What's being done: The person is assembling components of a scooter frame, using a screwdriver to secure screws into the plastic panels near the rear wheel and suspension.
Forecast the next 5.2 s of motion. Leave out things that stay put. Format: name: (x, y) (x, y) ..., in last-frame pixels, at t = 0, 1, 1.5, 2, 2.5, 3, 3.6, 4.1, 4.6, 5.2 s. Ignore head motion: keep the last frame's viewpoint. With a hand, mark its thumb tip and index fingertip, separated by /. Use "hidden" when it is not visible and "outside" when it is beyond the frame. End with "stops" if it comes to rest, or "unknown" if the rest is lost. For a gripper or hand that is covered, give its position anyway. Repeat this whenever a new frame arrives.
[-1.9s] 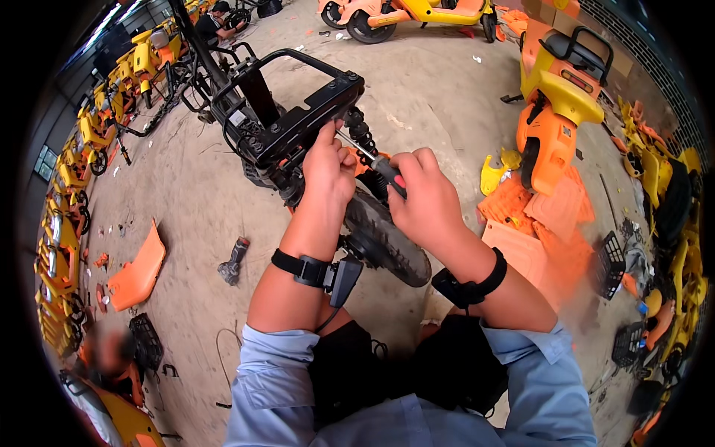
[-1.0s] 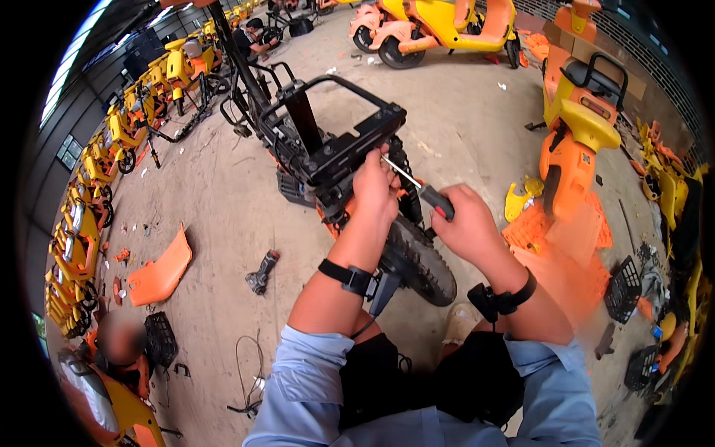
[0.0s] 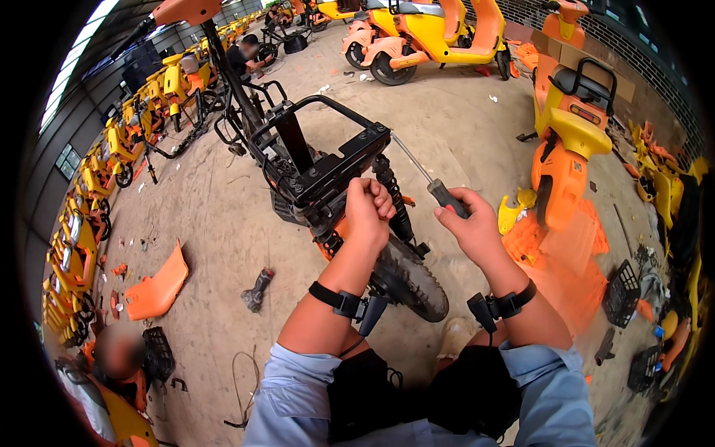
screwdriver with black and red handle: (436, 187) (409, 212) (404, 208) (405, 206) (395, 217) (402, 209) stops
left hand: (369, 178)/(374, 190) (355, 203)/(362, 204) (369, 182)/(375, 179) (372, 181)/(377, 178) (368, 180)/(379, 185) (378, 183)/(388, 192) stops
right hand: (438, 211)/(445, 198) (423, 232)/(427, 221) (414, 230)/(420, 219) (414, 221)/(416, 217) (404, 228)/(414, 221) (415, 232)/(424, 218) (419, 229)/(423, 233) (419, 225)/(414, 236) (417, 243)/(425, 220) (414, 236)/(425, 212)

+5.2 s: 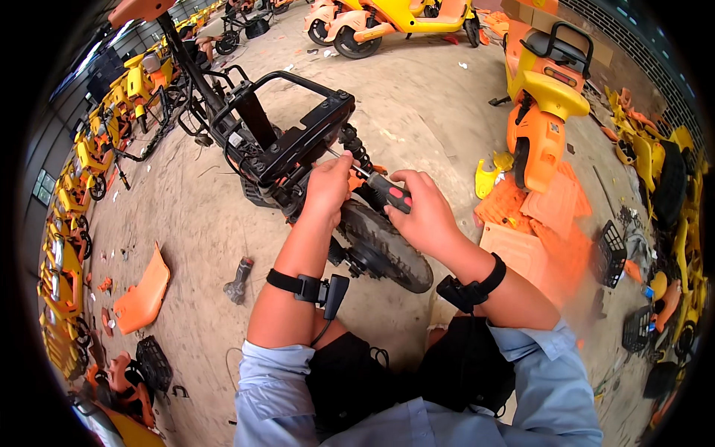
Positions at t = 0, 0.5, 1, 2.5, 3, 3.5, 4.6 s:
screwdriver with black and red handle: (372, 180) (372, 177) (377, 178) (374, 182) (373, 182) (374, 182) (386, 189)
left hand: (348, 153)/(358, 166) (355, 148)/(361, 169) (350, 147)/(360, 167) (328, 147)/(339, 149) (328, 147)/(336, 151) (327, 148)/(334, 154) (330, 157)/(336, 161)
right hand: (389, 205)/(398, 179) (397, 204)/(394, 180) (395, 193)/(399, 182) (387, 195)/(393, 190) (384, 198)/(390, 192) (386, 202)/(394, 179) (394, 199)/(397, 191)

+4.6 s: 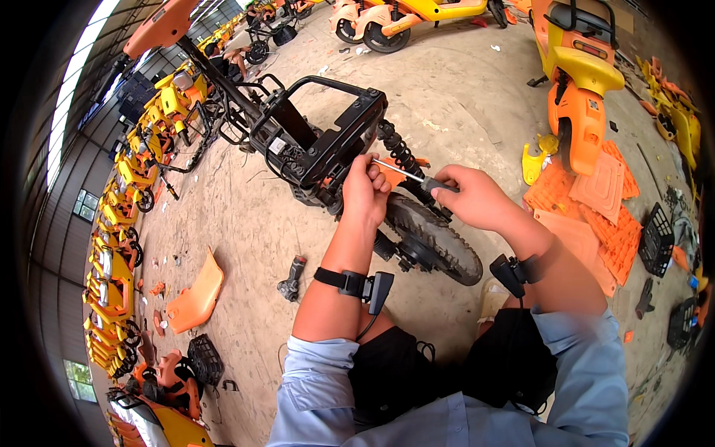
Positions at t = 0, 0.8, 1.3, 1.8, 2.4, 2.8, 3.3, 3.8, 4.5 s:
screwdriver with black and red handle: (427, 182) (433, 171) (432, 177) (431, 183) (425, 185) (436, 169) (436, 171) (412, 176) (382, 175)
left hand: (369, 155)/(376, 158) (376, 158)/(383, 160) (373, 162)/(382, 161) (374, 155)/(385, 162) (372, 157)/(374, 162) (364, 155)/(371, 161) (375, 162)/(383, 168) (410, 158)/(430, 173) (394, 172)/(403, 190)
right hand: (435, 193)/(439, 184) (442, 176)/(439, 180) (439, 183)/(439, 187) (439, 187)/(440, 192) (438, 204)/(439, 195) (448, 188)/(450, 178) (446, 189)/(448, 182) (433, 202)/(436, 176) (435, 336)/(405, 225)

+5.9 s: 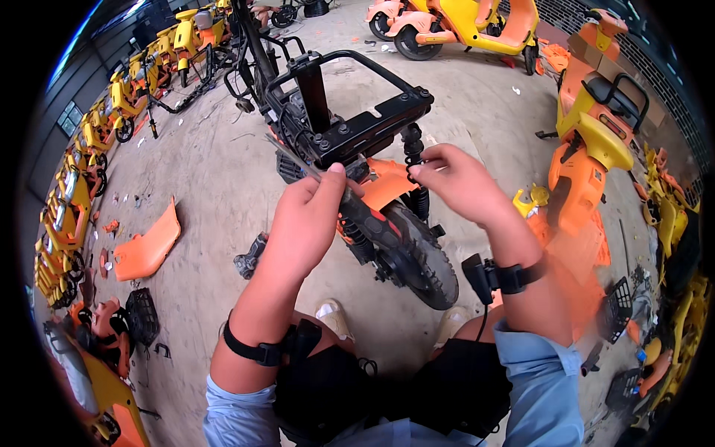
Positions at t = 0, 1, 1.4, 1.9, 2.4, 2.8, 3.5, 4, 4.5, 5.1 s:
screwdriver with black and red handle: (332, 183) (332, 207) stops
small black plastic strip: (378, 144) (375, 148) (375, 150) (375, 150) (376, 151) (376, 153) (394, 162) (392, 158) (376, 157) (377, 157)
left hand: (336, 165)/(355, 198) (332, 182)/(353, 204) (324, 187)/(347, 211) (328, 183)/(349, 206) (324, 184)/(347, 206) (323, 185)/(346, 207) (324, 187)/(344, 212) (327, 187)/(345, 211) stops
right hand: (413, 170)/(424, 154) (359, 162)/(387, 152) (361, 164)/(385, 149) (360, 165)/(386, 146) (361, 166)/(390, 147) (361, 169)/(393, 149) (390, 177)/(388, 153) (382, 176)/(393, 145) (367, 176)/(391, 141) (367, 176)/(390, 143)

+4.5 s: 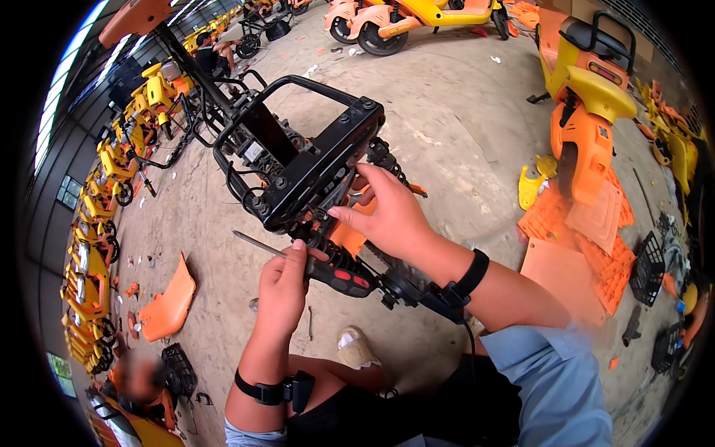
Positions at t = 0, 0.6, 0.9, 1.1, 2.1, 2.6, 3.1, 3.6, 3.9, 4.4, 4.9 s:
small black plastic strip: (342, 189) (344, 189) (347, 199) (346, 200) (347, 203) (345, 201) (345, 199) (350, 199) (345, 204) (342, 204) (349, 204)
right hand: (336, 214)/(356, 165) (336, 215)/(356, 167) (346, 223)/(356, 170) (349, 228)/(353, 174) (352, 228)/(351, 175) (349, 227)/(350, 176) (351, 224)/(351, 173) (353, 225)/(355, 174) (353, 227)/(349, 178) (351, 229)/(348, 179) (356, 225)/(354, 177)

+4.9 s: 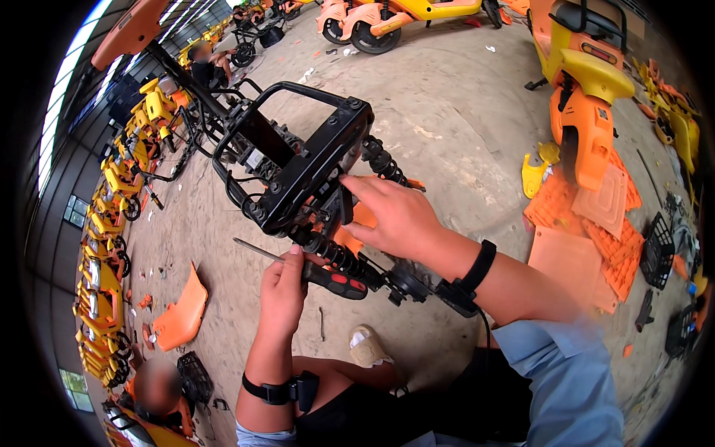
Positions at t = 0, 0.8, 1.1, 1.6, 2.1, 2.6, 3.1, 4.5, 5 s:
small black plastic strip: (345, 205) (344, 203) (343, 204) (344, 203) (342, 204) (344, 192) (334, 187) (331, 182) (331, 181)
right hand: (354, 225)/(349, 177) (355, 225)/(347, 180) (356, 222)/(347, 179) (356, 225)/(343, 178) (355, 226)/(342, 179) (343, 218)/(354, 169) (327, 211)/(349, 167) (323, 205)/(351, 173) (322, 203)/(350, 182)

